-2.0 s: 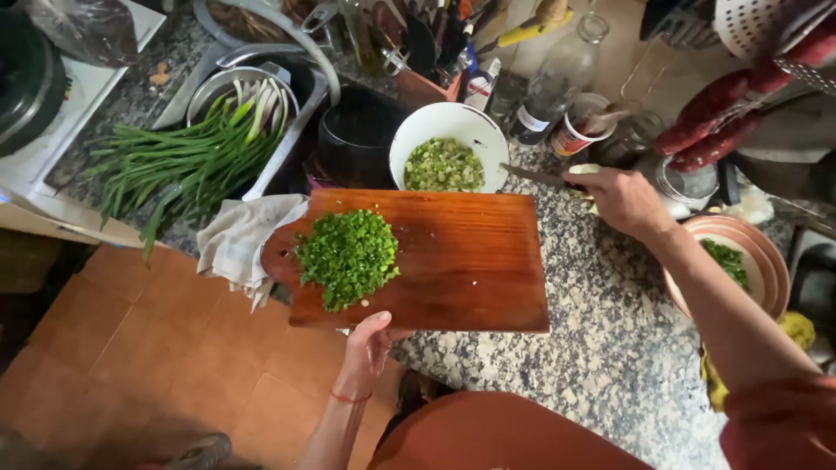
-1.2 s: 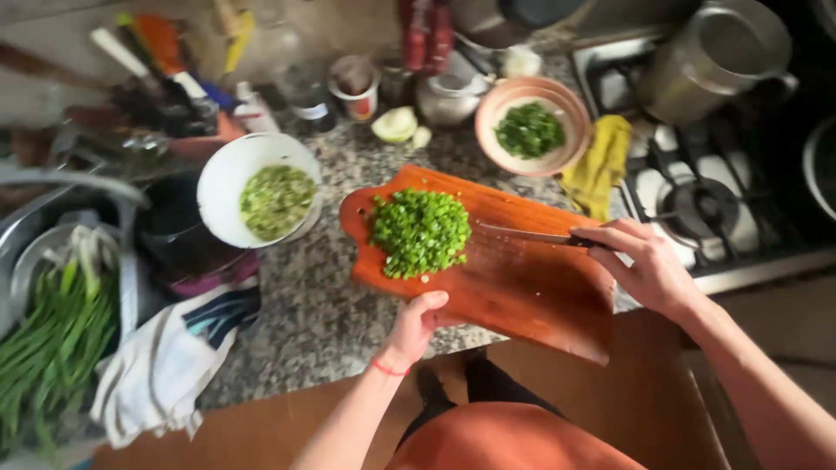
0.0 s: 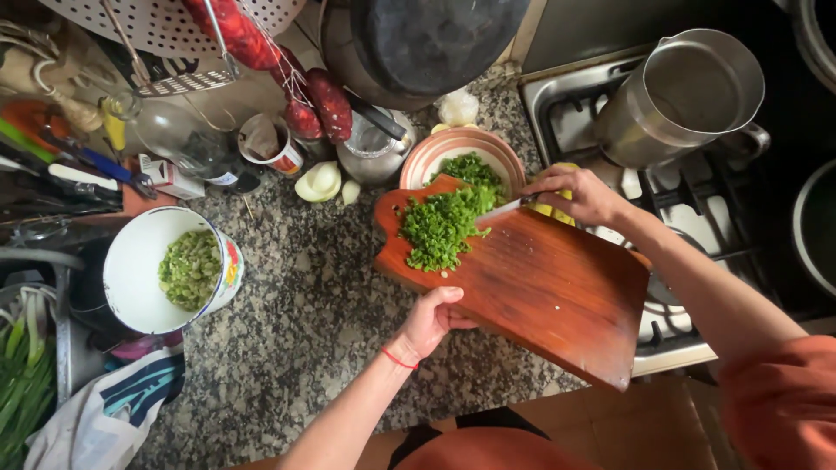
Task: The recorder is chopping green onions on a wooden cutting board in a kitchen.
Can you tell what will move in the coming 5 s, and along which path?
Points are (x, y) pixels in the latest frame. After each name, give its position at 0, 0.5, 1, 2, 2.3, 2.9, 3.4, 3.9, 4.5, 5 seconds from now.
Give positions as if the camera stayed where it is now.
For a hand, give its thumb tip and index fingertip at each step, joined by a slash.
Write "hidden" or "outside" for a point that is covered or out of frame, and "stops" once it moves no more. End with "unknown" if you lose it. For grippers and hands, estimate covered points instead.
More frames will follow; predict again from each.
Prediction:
wooden cutting board: (520, 277) (517, 281) (520, 284) (517, 286) (519, 289) (515, 301) (511, 289) stops
black-handled kitchen knife: (512, 206) (503, 181) (530, 225) (467, 287) (464, 264) (476, 214) (479, 298) (496, 229) (470, 270) (430, 259)
pile of chopped green onions: (444, 225) (436, 231) (440, 229) (440, 232) (439, 229) (457, 195) (459, 181) stops
left hand: (454, 291)/(471, 288) (449, 293)/(468, 290) (451, 292)/(470, 289) (458, 297)/(479, 288) (455, 298)/(476, 287) (451, 301)/(469, 301) stops
right hand: (541, 202)/(523, 192) (550, 187)/(534, 170) (572, 228)/(553, 215) (518, 325)/(487, 283) (511, 295)/(482, 263) (506, 237)/(490, 216) (541, 322)/(512, 295) (541, 255)/(519, 232) (522, 293)/(494, 268) (475, 293)/(453, 261)

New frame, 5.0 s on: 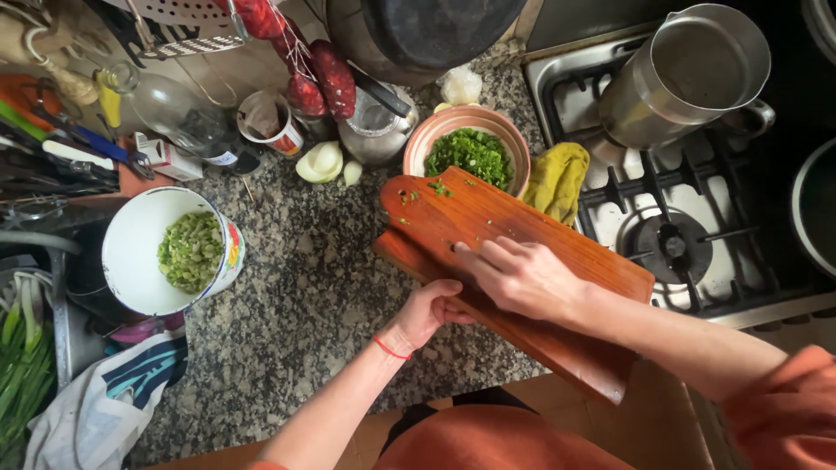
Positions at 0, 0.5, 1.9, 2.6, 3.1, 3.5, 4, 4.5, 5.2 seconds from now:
wooden cutting board: (516, 274) (512, 278) (502, 275) (496, 269) (494, 268) (491, 269) (474, 268) (411, 322) (358, 348)
black-handled kitchen knife: (438, 240) (485, 192) (465, 195) (527, 201) (459, 258) (466, 205) (511, 239) (525, 202) (494, 298)
left hand: (453, 283)/(472, 276) (450, 285)/(469, 281) (444, 284)/(461, 275) (432, 281)/(452, 272) (434, 281)/(452, 275) (433, 283)/(452, 272) (415, 287)/(436, 277) (366, 361)/(386, 354) (354, 378)/(367, 364)
right hand: (484, 274)/(462, 242) (517, 219)/(511, 192) (499, 211)/(483, 193) (557, 211)/(538, 192) (526, 275)/(491, 250) (512, 224)/(492, 203) (575, 252)/(553, 239) (573, 218)/(559, 199) (545, 319)/(546, 301)

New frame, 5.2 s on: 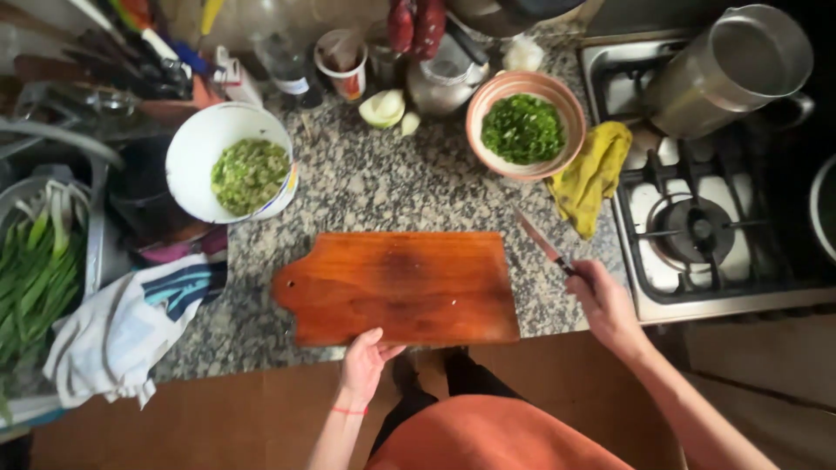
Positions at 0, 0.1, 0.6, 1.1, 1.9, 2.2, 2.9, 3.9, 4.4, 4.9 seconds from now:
wooden cutting board: (400, 289) (393, 287) (380, 286) outside stops
black-handled kitchen knife: (545, 244) (515, 255) (468, 254) (435, 239) (341, 223) hidden hidden hidden hidden hidden
bunch of whole green onions: (37, 281) (37, 281) (37, 281) (37, 281) (37, 281) (37, 281) (37, 281) (133, 256) (133, 269) (126, 277)
left hand: (375, 331)/(389, 319) (372, 330)/(387, 325) (390, 323)/(408, 332) (382, 322)/(399, 332) (25, 333)/(59, 321) outside/(16, 311) (5, 283)/(32, 273) (100, 218)/(99, 220) (63, 300)/(74, 290) (65, 226)/(99, 225)
right hand: (572, 282)/(573, 267) (545, 289)/(545, 279) (504, 287)/(508, 279) (482, 260)/(481, 245) (215, 207)/(210, 185) (121, 129)/(101, 99) (119, 183)/(120, 169) (110, 190)/(118, 199) (147, 177)/(141, 175) (89, 212)/(85, 218)

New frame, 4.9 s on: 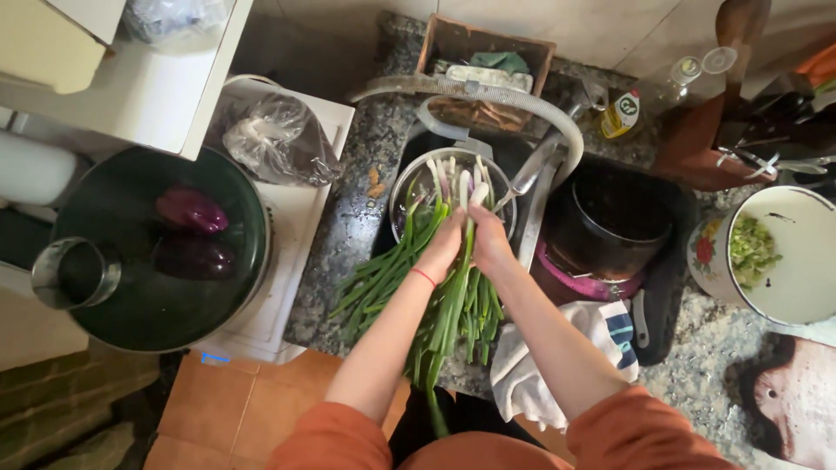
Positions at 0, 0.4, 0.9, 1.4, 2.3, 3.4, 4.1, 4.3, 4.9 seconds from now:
bunch of whole green onions: (457, 274) (439, 267) (418, 268) (426, 268) (451, 262) (456, 264) (431, 274) (410, 273) (442, 269)
left hand: (458, 208)/(474, 218) (463, 221)/(466, 237) (433, 218)/(437, 199) (453, 226)/(463, 211) (459, 215)/(467, 215) (474, 218)/(482, 211) (461, 239)/(464, 237) (427, 221)/(437, 231) (462, 212)/(461, 207)
right hand: (474, 201)/(459, 202) (461, 185)/(457, 196) (482, 233)/(471, 225) (455, 207)/(454, 200) (477, 219)/(475, 204) (471, 189)/(467, 199) (488, 186)/(494, 187) (469, 188)/(470, 195) (471, 207)/(471, 206)

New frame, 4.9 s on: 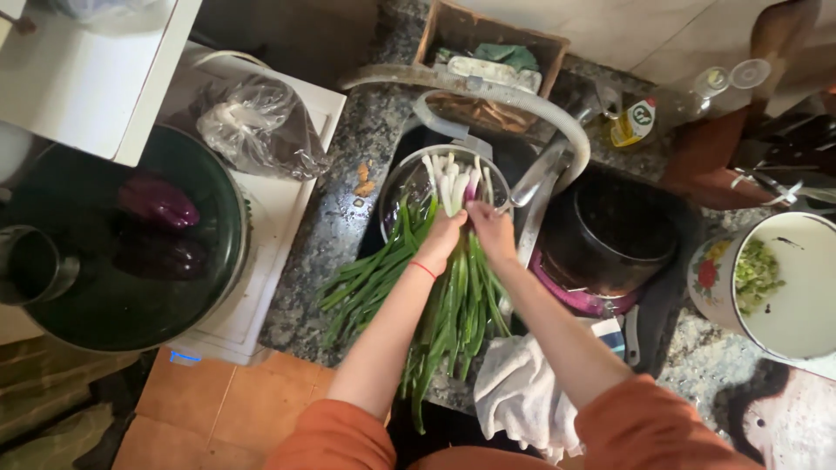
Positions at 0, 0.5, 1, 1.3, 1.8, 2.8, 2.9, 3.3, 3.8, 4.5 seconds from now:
bunch of whole green onions: (441, 274) (427, 279) (436, 273) (440, 270) (391, 274) (439, 268) (421, 267) (398, 266) (418, 265) (443, 267)
left hand: (463, 210)/(461, 204) (453, 216)/(455, 215) (462, 237)/(443, 226) (463, 239)/(445, 228) (420, 212)/(409, 205) (470, 216)/(469, 206) (446, 207)/(446, 200) (420, 205)/(418, 206) (442, 211)/(441, 208) (468, 222)/(468, 210)
right hand: (472, 205)/(471, 204) (491, 214)/(487, 204) (467, 189)/(467, 182) (473, 186)/(476, 183) (429, 208)/(444, 195) (476, 238)/(474, 216) (491, 220)/(488, 204) (447, 196)/(455, 182) (482, 221)/(487, 216) (474, 222)/(471, 222)

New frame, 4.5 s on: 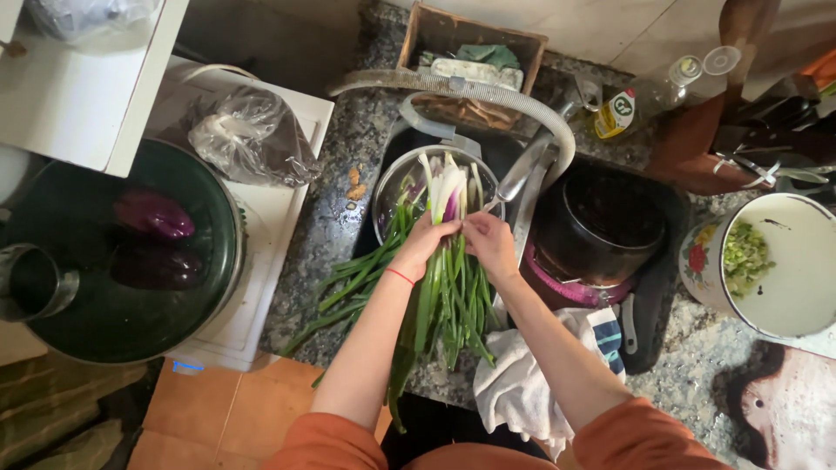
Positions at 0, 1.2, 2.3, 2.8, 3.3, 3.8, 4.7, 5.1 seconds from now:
bunch of whole green onions: (435, 269) (422, 274) (429, 275) (427, 278) (432, 281) (440, 275) (414, 278) (423, 278)
left hand: (457, 223)/(456, 212) (450, 245)/(447, 221) (458, 242)/(456, 220) (459, 247)/(456, 225) (461, 249)/(463, 232) (467, 243)/(474, 233) (442, 231)/(442, 225) (453, 239)/(452, 230)
right hand: (463, 224)/(461, 224) (494, 164)/(494, 178) (471, 202)/(460, 207) (481, 196)/(475, 201) (479, 204)/(471, 209) (488, 198)/(483, 193) (504, 202)/(503, 195) (473, 217)/(475, 204)

